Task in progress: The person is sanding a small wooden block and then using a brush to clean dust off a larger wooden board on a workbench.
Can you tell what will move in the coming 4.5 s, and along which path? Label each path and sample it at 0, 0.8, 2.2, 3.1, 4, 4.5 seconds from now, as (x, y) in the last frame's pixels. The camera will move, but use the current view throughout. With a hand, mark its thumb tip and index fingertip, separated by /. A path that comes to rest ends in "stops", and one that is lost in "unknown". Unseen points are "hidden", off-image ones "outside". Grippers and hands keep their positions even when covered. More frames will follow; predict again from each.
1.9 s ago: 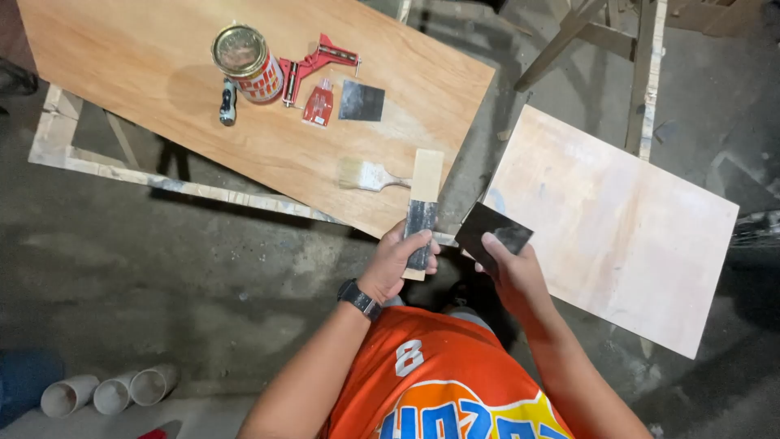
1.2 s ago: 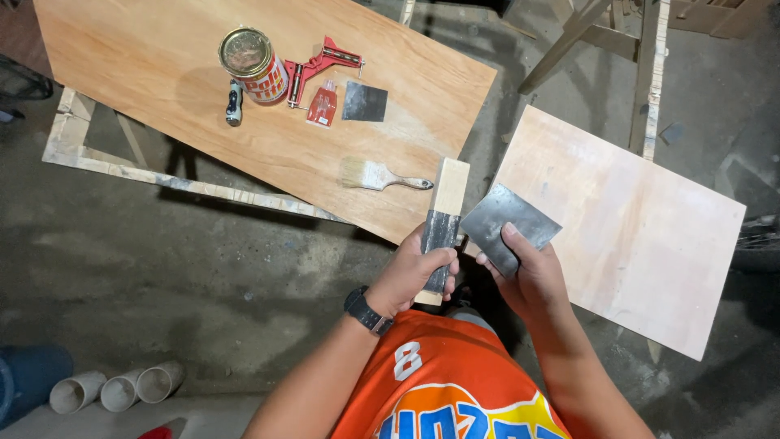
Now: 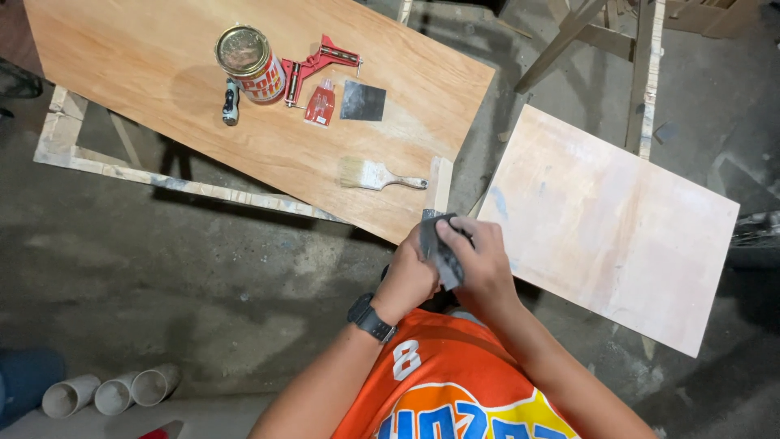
wooden sanding block wrapped in sandpaper: (433, 219) (426, 216) (462, 237) (449, 209) stops
dark metal scraper blade: (444, 250) (437, 249) (505, 222) (479, 260) (457, 257) (461, 257)
left hand: (449, 251)/(452, 245) (443, 246)/(447, 244) (474, 257)/(476, 246) (473, 225)/(466, 204) (474, 234)/(472, 208) (468, 238)/(467, 215)
right hand: (445, 246)/(441, 224) (433, 249)/(438, 229) (488, 225)/(491, 237) (462, 257)/(465, 228) (451, 258)/(459, 222) (451, 259)/(456, 224)

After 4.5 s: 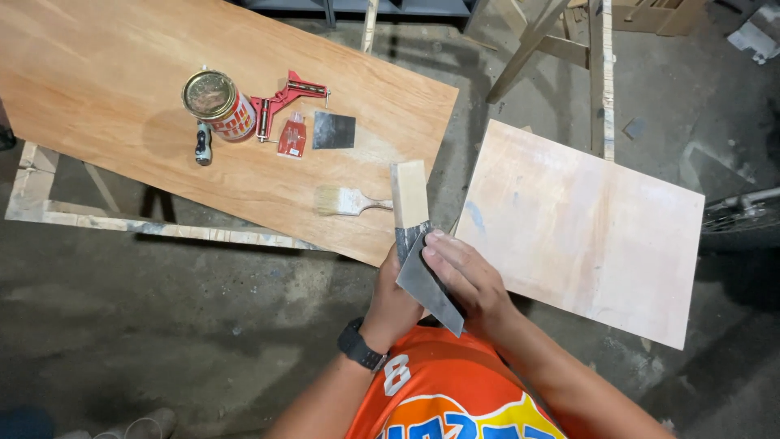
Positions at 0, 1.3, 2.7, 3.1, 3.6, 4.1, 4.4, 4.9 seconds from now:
wooden sanding block wrapped in sandpaper: (413, 232) (408, 234) (426, 249) stops
dark metal scraper blade: (430, 284) (428, 280) (490, 243) (493, 244) (493, 243) stops
left hand: (438, 263)/(435, 240) (426, 262)/(432, 251) (441, 272)/(439, 265) (448, 271)/(444, 266) (443, 273)/(444, 271) (443, 269)/(444, 262) stops
right hand: (421, 286)/(422, 252) (422, 292)/(418, 250) (467, 250)/(474, 238) (470, 252)/(475, 240) (468, 241)/(479, 243) (467, 234)/(478, 251) (465, 241)/(476, 238) (463, 236)/(471, 242)

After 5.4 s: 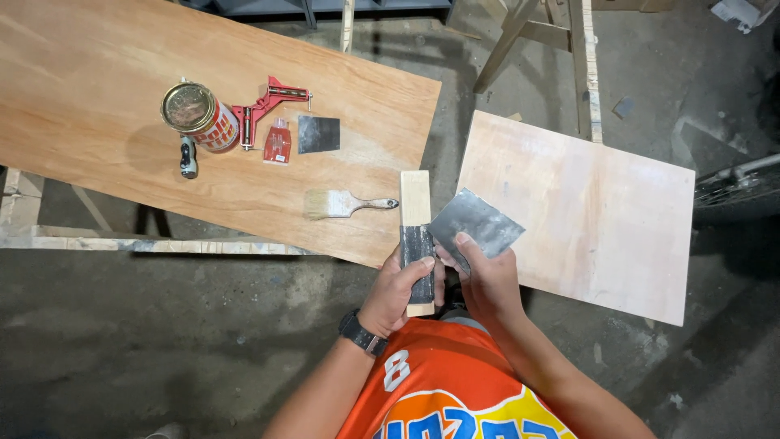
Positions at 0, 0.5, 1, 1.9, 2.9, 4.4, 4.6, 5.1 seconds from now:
right hand: (445, 222)/(458, 228) (437, 231)/(448, 234) (452, 246)/(461, 242) (450, 238)/(457, 237) stops

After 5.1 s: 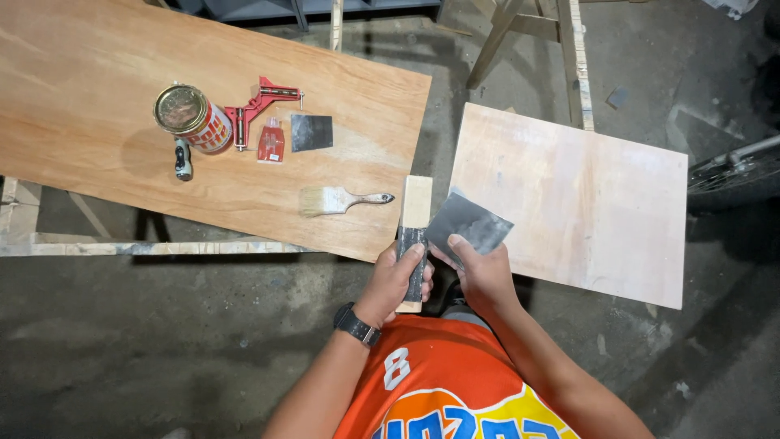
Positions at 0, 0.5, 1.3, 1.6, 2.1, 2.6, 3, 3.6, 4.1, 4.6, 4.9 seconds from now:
wooden sanding block wrapped in sandpaper: (413, 243) (413, 244) (411, 243) (411, 240) (412, 239) (411, 237) (411, 238) (420, 241) (428, 252) (423, 244) (422, 245)
left hand: (422, 247)/(425, 255) (423, 247)/(423, 256) (421, 247)/(422, 256) (420, 244)/(421, 252) (420, 242)/(426, 250) (418, 239)/(423, 247) (420, 240)/(424, 250) (430, 245)/(430, 251) (440, 256)/(443, 264) (433, 247)/(436, 251) (433, 248)/(435, 252)

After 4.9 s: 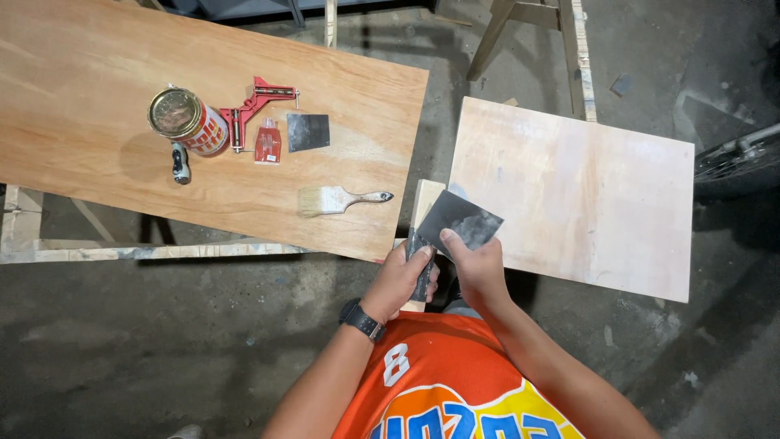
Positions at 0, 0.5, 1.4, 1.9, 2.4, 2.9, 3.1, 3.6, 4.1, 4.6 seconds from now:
wooden sanding block wrapped in sandpaper: (420, 245) (420, 244) (412, 248) (409, 249) (412, 247) (416, 265) (414, 253) (413, 251) stops
dark metal scraper blade: (458, 226) (458, 224) (444, 226) (449, 230) (445, 229) (439, 237) (445, 238) (445, 235) stops
left hand: (431, 248)/(433, 252) (431, 246)/(434, 252) (422, 248)/(424, 256) (419, 252)/(419, 258) (423, 249)/(422, 254) (428, 265)/(429, 273) (427, 256)/(429, 262) (426, 254)/(426, 258) (428, 248)/(431, 253) (427, 248)/(429, 252)
right hand: (435, 233)/(457, 235) (436, 225)/(450, 227) (436, 234)/(439, 234) (417, 228)/(454, 236) (423, 227)/(442, 249) (412, 231)/(430, 242) (422, 230)/(447, 237) (429, 236)/(451, 243) (427, 225)/(468, 237) (427, 229)/(452, 236)

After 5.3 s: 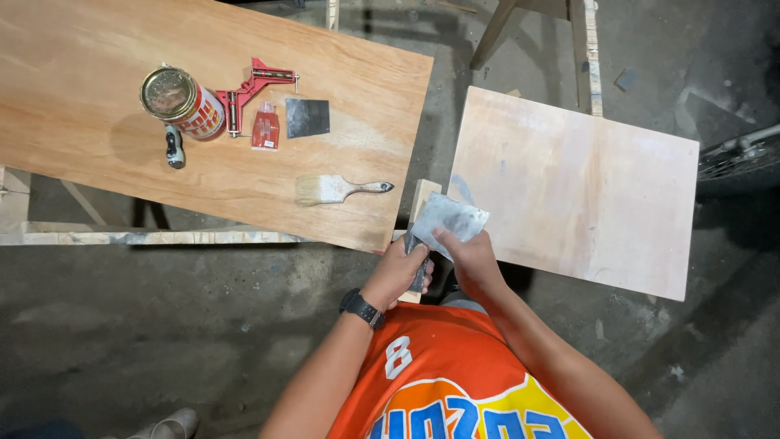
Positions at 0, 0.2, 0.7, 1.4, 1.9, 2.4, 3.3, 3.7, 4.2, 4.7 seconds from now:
wooden sanding block wrapped in sandpaper: (418, 243) (413, 243) (365, 260) (373, 246) (476, 208) (487, 216) (471, 244) (506, 260) (536, 279) (573, 280)
dark metal scraper blade: (448, 227) (445, 225) (407, 174) (373, 145) stops
left hand: (428, 246)/(432, 249) (424, 247)/(427, 251) (364, 248)/(382, 259) (386, 248)/(390, 246) (489, 215)/(493, 218) (492, 224)/(501, 213) (467, 245)/(472, 227) (501, 269)/(508, 258) (544, 296)/(547, 294) (568, 294)/(587, 277)
right hand: (421, 222)/(443, 219) (418, 223)/(437, 218) (400, 180)/(419, 168) (421, 181)/(423, 174) (497, 240)/(501, 221) (490, 243)/(494, 232) (485, 241)/(478, 233) (514, 275)/(518, 261) (533, 308)/(543, 297) (573, 293)/(572, 278)

